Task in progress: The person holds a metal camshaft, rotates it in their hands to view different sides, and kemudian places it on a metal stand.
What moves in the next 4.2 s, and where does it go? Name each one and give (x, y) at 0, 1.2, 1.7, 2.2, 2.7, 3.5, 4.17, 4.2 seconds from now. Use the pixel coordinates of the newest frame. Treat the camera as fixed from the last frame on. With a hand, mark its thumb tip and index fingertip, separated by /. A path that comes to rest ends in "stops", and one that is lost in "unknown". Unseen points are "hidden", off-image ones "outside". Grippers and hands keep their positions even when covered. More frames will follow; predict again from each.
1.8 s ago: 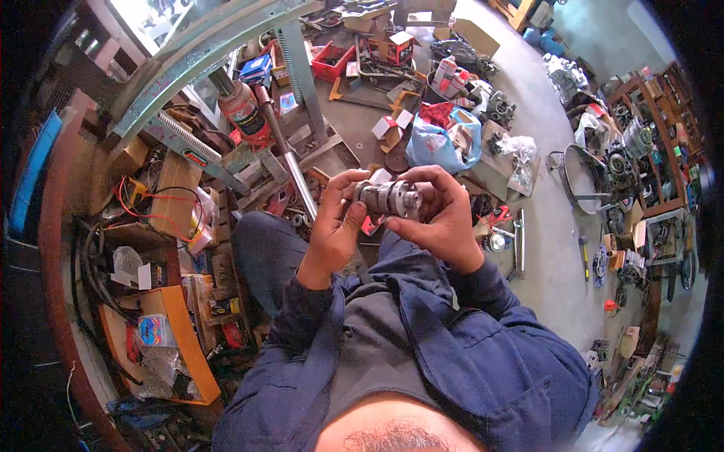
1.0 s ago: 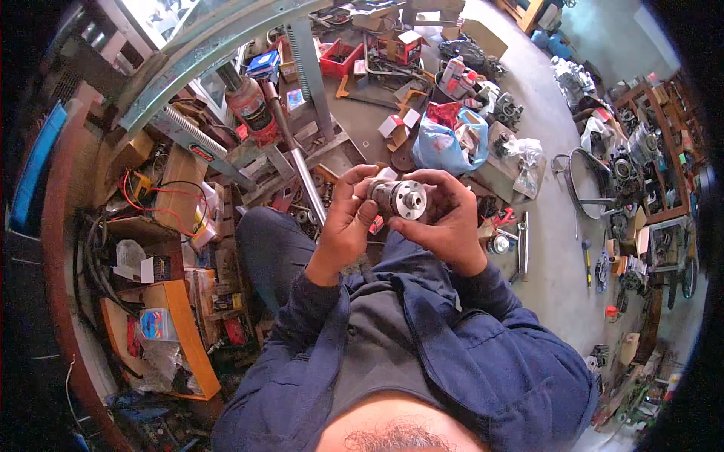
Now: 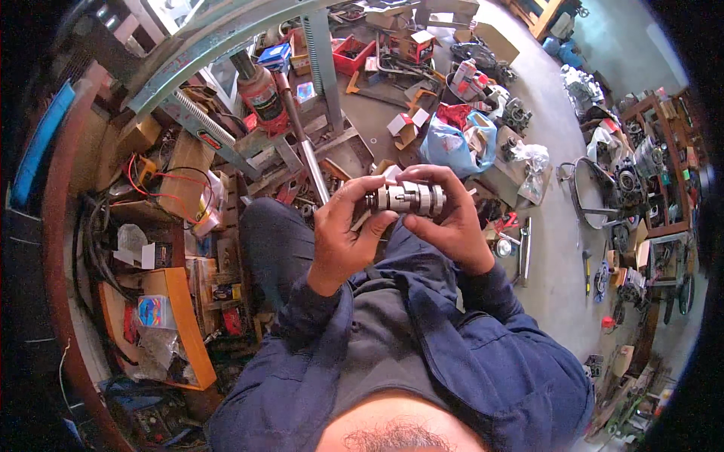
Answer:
metal camshaft: (407, 199) (406, 220) (459, 273) (486, 298) (495, 292) (508, 281) (543, 249) (550, 244)
left hand: (395, 211)/(379, 180) (409, 236)/(388, 191) (292, 173)/(289, 160) (254, 151)/(252, 144) (199, 151)/(194, 142) (268, 175)/(266, 169) (355, 224)/(349, 205) (358, 219)/(356, 199)
right hand: (406, 219)/(414, 175) (418, 202)/(392, 203) (468, 264)/(454, 272) (485, 295)/(482, 302) (494, 275)/(502, 276) (490, 296)/(510, 291) (539, 247)/(545, 252) (543, 238)/(550, 242)

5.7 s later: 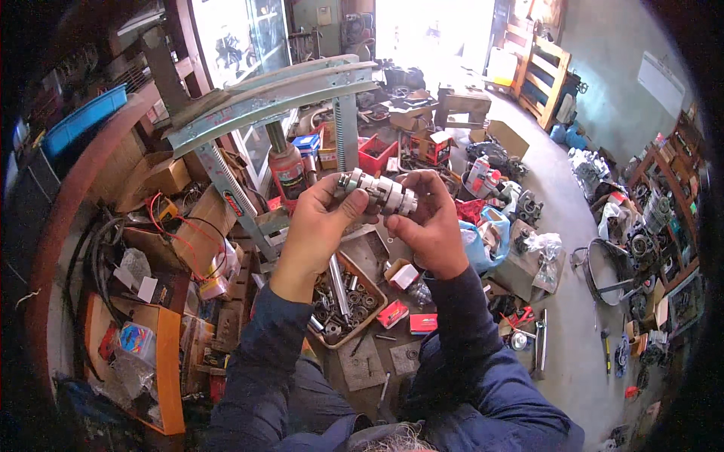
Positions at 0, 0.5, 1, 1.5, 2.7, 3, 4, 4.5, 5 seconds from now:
metal camshaft: (379, 191) (374, 191) (382, 198) (316, 234) (264, 294) (259, 289) (251, 289) (253, 293) (265, 288)
red bearing separator clamp: (305, 273) (305, 273) (305, 273) (305, 273) (305, 273) (305, 273) (319, 275) (327, 276) (325, 304)
left hand: (363, 190)/(365, 181) (358, 193)/(356, 183) (378, 218)/(374, 179) (305, 221)/(322, 225) (257, 272)/(263, 277) (249, 275)/(260, 278) (227, 276)/(256, 275) (231, 276)/(257, 279) (253, 268)/(262, 278)
right hand: (391, 220)/(403, 180) (388, 218)/(396, 178) (385, 215)/(397, 181) (352, 221)/(355, 242) (352, 266)/(357, 249) (349, 304)/(351, 284) (301, 274)/(303, 273) (332, 266)/(334, 258) (335, 295)/(332, 296)

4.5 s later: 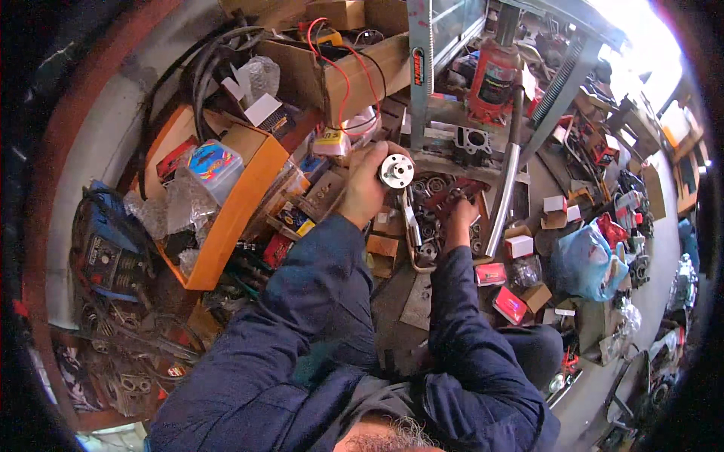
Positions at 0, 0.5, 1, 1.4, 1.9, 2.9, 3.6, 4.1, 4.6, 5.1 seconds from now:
metal camshaft: (396, 173) (400, 174) (413, 194) (421, 201) (407, 189) (417, 192) (428, 200) hidden hidden hidden
red bearing separator clamp: (450, 197) (444, 228) (442, 224) (447, 219) (432, 200) (430, 213) (455, 217) (476, 182) (486, 160) (487, 178)
left hand: (381, 140)/(408, 160) (402, 145)/(400, 161) (407, 171)/(404, 185) (419, 176)/(421, 173) (387, 158)/(405, 162) (374, 155)/(405, 145) (372, 137)/(392, 157) (400, 155)/(390, 161) (427, 175)/(417, 160) (489, 112)/(473, 120)
right hand: (462, 191)/(467, 184) (455, 222)/(451, 220) (434, 196)/(425, 186) (443, 199)/(438, 185) (391, 231)/(452, 179) (399, 229)/(411, 191) (457, 217)/(436, 219) (480, 194)/(479, 193) (510, 171)/(515, 180) (496, 164)/(503, 167)

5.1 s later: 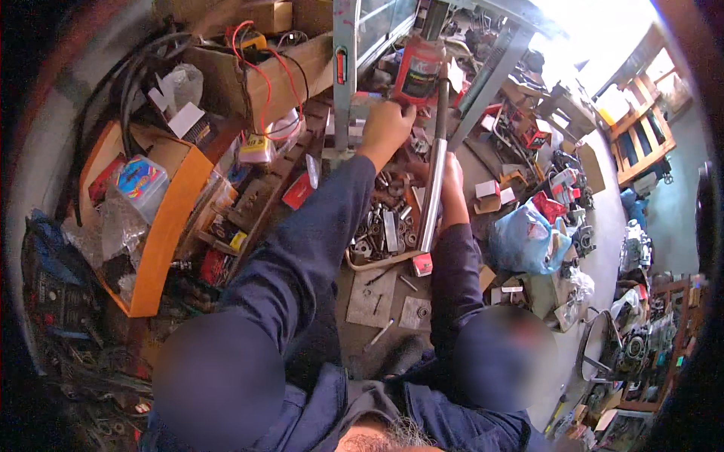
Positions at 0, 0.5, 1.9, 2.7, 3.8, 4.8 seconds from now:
metal camshaft: hidden (399, 151) (406, 126) stops
red bearing separator clamp: (414, 169) (417, 143) (407, 135) (403, 139) stops
left hand: (414, 106)/(397, 115) (410, 103)/(413, 115) (372, 72)/(360, 80) (380, 146)/(374, 138) (387, 148)/(376, 127) (386, 144)/(374, 123)
right hand: (423, 156)/(430, 158) (416, 150)/(420, 156) (390, 135)/(412, 130) (393, 140)/(414, 129) (399, 162)/(411, 146) (433, 170)/(434, 164)

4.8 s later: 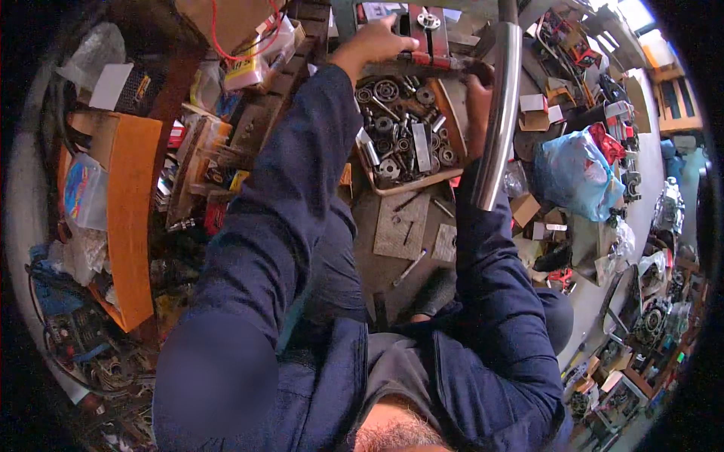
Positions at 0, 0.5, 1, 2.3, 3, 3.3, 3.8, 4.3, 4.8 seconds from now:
long steel jack handle: (505, 85) (505, 85) (505, 85) (505, 85) (505, 85) (505, 85) (625, 27) (609, 52) (579, 45)
short metal press pin: hidden hidden hidden (401, 10) (435, 13) (428, 9) (423, 10) (431, 13) (388, 2)
left hand: (408, 43)/(390, 19) (396, 31)/(378, 4) (419, 57)/(426, 41) (411, 6)/(412, 5) (433, 7)/(437, 7) (428, 7)/(433, 4) (426, 7)/(430, 4) (420, 6)/(428, 5) outside
right hand: (469, 74)/(470, 67) (446, 167)/(444, 166) (432, 183)/(435, 181) outside outside (501, 46)/(524, 20) (607, 104)/(652, 80) (576, 137)/(633, 108) (551, 131)/(604, 108)

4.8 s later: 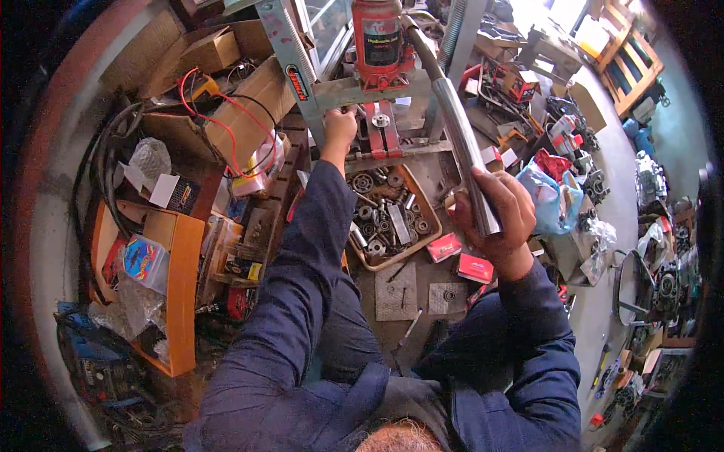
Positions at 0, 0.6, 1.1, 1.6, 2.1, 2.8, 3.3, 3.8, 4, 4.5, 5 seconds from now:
short metal press pin: (346, 110) (363, 105) (373, 109) (375, 110) (374, 110) (377, 110) hidden hidden hidden hidden hidden
left hand: (353, 102)/(350, 103) (368, 100)/(366, 96) (379, 105)/(379, 100) (376, 106)/(377, 101) (377, 107)/(378, 102) (375, 104)/(378, 104) (387, 220)/(380, 215) (381, 157)/(387, 156) (371, 147)/(377, 142) (369, 133)/(380, 136) (384, 145)/(391, 148)
right hand: (454, 191)/(476, 162) (456, 196)/(473, 169) (457, 193)/(474, 165) (432, 216)/(453, 168) (436, 211)/(454, 167) (445, 184)/(461, 154) (378, 127)/(378, 110) (379, 130)/(376, 111) (379, 128)/(378, 109) (380, 127)/(381, 111) (382, 119)/(397, 110)

